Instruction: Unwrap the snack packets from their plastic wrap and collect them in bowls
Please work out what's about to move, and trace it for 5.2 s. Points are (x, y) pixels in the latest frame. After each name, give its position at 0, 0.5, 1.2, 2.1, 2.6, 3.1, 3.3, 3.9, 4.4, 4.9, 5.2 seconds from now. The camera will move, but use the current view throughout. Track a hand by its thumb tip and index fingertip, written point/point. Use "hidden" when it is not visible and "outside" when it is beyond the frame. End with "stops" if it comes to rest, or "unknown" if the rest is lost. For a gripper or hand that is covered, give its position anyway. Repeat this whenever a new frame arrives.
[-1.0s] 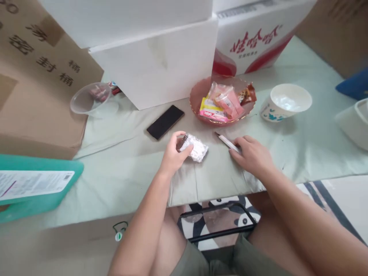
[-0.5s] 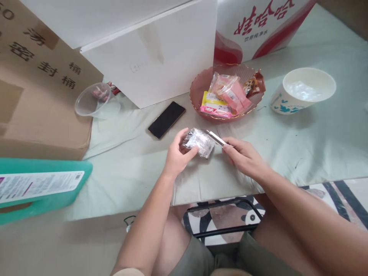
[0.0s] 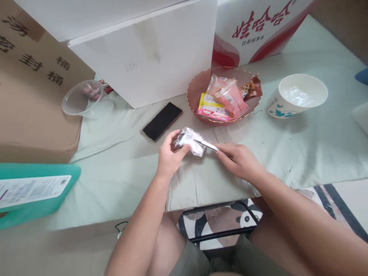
brown cocoa snack packet: (191, 142) (185, 142) (185, 144) (194, 150) (203, 147) (209, 155) (209, 155) (209, 155) (202, 159) stops
clear plastic wrap sheet: (191, 142) (186, 142) (185, 144) (195, 151) (204, 149) (210, 170) (210, 174) (217, 164) (195, 159) (193, 159) (191, 159)
white utility knife: (209, 146) (235, 137) (237, 136) (246, 139) stops
left hand: (191, 143)/(180, 131) (183, 144)/(180, 140) (174, 141)/(177, 144) (172, 141)/(172, 142) (188, 157)/(190, 157) (191, 183)/(189, 185) (192, 176)/(189, 164) (186, 150)/(189, 152) (179, 136)/(177, 141) (173, 138)/(172, 141) (190, 157)/(183, 163)
right hand: (217, 151)/(206, 148) (239, 142)/(234, 137) (234, 143)/(229, 139) (227, 156)/(228, 157) (228, 153)/(220, 153) (231, 181)/(237, 186) (236, 176)/(231, 162) (218, 178)/(209, 179) (214, 165)/(199, 152) (217, 168)/(203, 154) (212, 164)/(202, 153)

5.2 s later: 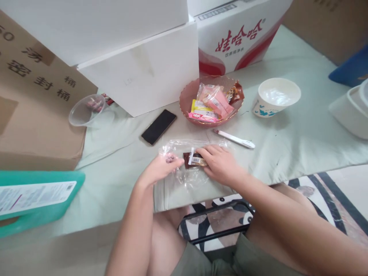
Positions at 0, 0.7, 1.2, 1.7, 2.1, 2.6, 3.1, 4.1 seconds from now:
brown cocoa snack packet: (196, 159) (200, 163) (244, 114) (210, 111) stops
clear plastic wrap sheet: (185, 159) (178, 163) (151, 157) (152, 160) (157, 160) (178, 149) (176, 169) (182, 173)
left hand: (184, 157)/(179, 164) (163, 151)/(172, 166) (130, 152)/(145, 166) (141, 155)/(148, 166) (141, 155)/(153, 168) (149, 159)/(147, 161) (145, 180)/(139, 172) (147, 190)/(149, 188)
right hand: (206, 163)/(196, 154) (194, 173)/(190, 158) (230, 117)/(221, 99) (215, 138)/(213, 121) (203, 175)/(192, 172) (221, 160)/(211, 166) (221, 176)/(213, 181) (214, 184)/(215, 182)

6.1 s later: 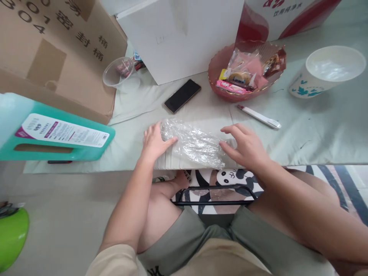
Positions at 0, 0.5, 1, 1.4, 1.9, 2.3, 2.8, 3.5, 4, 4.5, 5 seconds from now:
clear plastic wrap sheet: (195, 143) (207, 155) (216, 126) (208, 119) (212, 130) (215, 131) (215, 119) (215, 127) (227, 122) (245, 120) (264, 87)
left hand: (175, 137)/(161, 121) (205, 147)/(208, 124) (216, 126)/(209, 126) (202, 123)/(198, 118) (195, 120)/(196, 125) (204, 127)/(198, 121) (212, 126)/(209, 122) (203, 125)/(200, 121) (199, 119)/(198, 111) (243, 132)/(250, 110) (267, 79)/(266, 80)
right hand: (223, 138)/(221, 130) (214, 141)/(213, 121) (231, 114)/(235, 103) (221, 128)/(218, 125) (229, 121)/(227, 121) (227, 122)/(231, 106) (223, 127)/(223, 121) (238, 126)/(232, 134) (228, 127)/(227, 125) (252, 117)/(242, 120) (274, 94)/(270, 94)

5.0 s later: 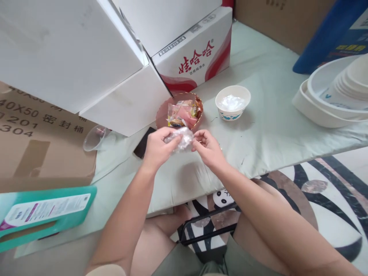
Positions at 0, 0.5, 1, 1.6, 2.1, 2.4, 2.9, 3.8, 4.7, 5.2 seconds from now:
pink scalloped snack bowl: (179, 113) (179, 113) (179, 113) (179, 113) (179, 113) (179, 113) (177, 116) (210, 93) (259, 35) (270, 22)
white paper bowl with blue print: (233, 103) (233, 103) (233, 103) (233, 103) (233, 103) (233, 103) (237, 104) (254, 98) (264, 91) (272, 88)
left hand: (180, 135)/(180, 135) (232, 102)/(235, 100) (232, 111)/(240, 108) (156, 156)/(151, 168) (132, 162)/(130, 175) (144, 163)/(138, 176) (175, 136)/(165, 126) (201, 114)/(196, 105) (263, 48)/(257, 35) (263, 107)/(286, 93)
right hand: (190, 142)/(193, 139) (196, 141)/(196, 142) (198, 142)/(199, 144) (178, 154)/(183, 162) (181, 152)/(180, 150) (198, 138)/(204, 129) (227, 120)/(230, 108) (240, 112)/(239, 106) (255, 102)/(252, 100) (264, 101)/(270, 95)

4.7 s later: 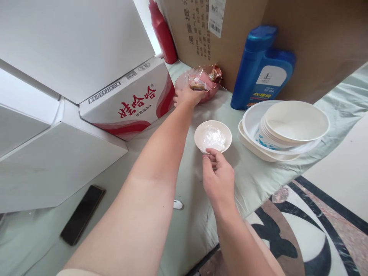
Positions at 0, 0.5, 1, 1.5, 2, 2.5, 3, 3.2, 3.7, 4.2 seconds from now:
white paper bowl with blue print: (213, 139) (220, 131) (215, 95) (192, 82) (195, 91) stops
clear plastic bowl: outside outside outside outside outside outside (7, 263) (68, 228) (141, 171) (146, 166)
left hand: (205, 93)/(197, 83) (217, 152)/(232, 138) (216, 106)/(225, 96) (209, 94)/(209, 80) (89, 239)/(95, 219) outside outside outside outside outside
right hand: (204, 157)/(203, 150) (211, 160)/(217, 147) (193, 167)/(196, 156) (192, 169)/(193, 159) (151, 211)/(161, 221) outside outside outside/(57, 267) (137, 209)/(136, 200) (222, 209)/(214, 208)

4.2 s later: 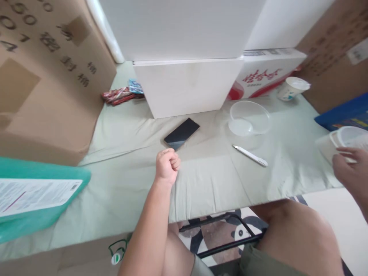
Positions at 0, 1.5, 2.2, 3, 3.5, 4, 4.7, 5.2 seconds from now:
white paper bowl with blue print: hidden (350, 80) (223, 128) stops
red snack packet in plastic wrap: (118, 96) (118, 96) (118, 96) (120, 107) (170, 122) (272, 152) (242, 155) (227, 156)
blue snack packet in plastic wrap: (136, 87) (136, 87) (136, 87) (136, 87) (136, 87) (136, 87) (136, 87) (196, 158)
small dark snack in plastic wrap: hidden hidden hidden hidden (124, 150) (124, 150) (184, 155) (178, 159)
left hand: (177, 158)/(164, 161) (214, 163)/(195, 162) (127, 166)/(127, 170) (115, 176)/(121, 177) (113, 178)/(119, 176) (202, 153)/(194, 161) (193, 164)/(192, 158) (209, 178)/(209, 163)
right hand: (337, 158)/(336, 154) (304, 119)/(283, 123) (121, 120)/(113, 112) (129, 108)/(125, 103) unknown

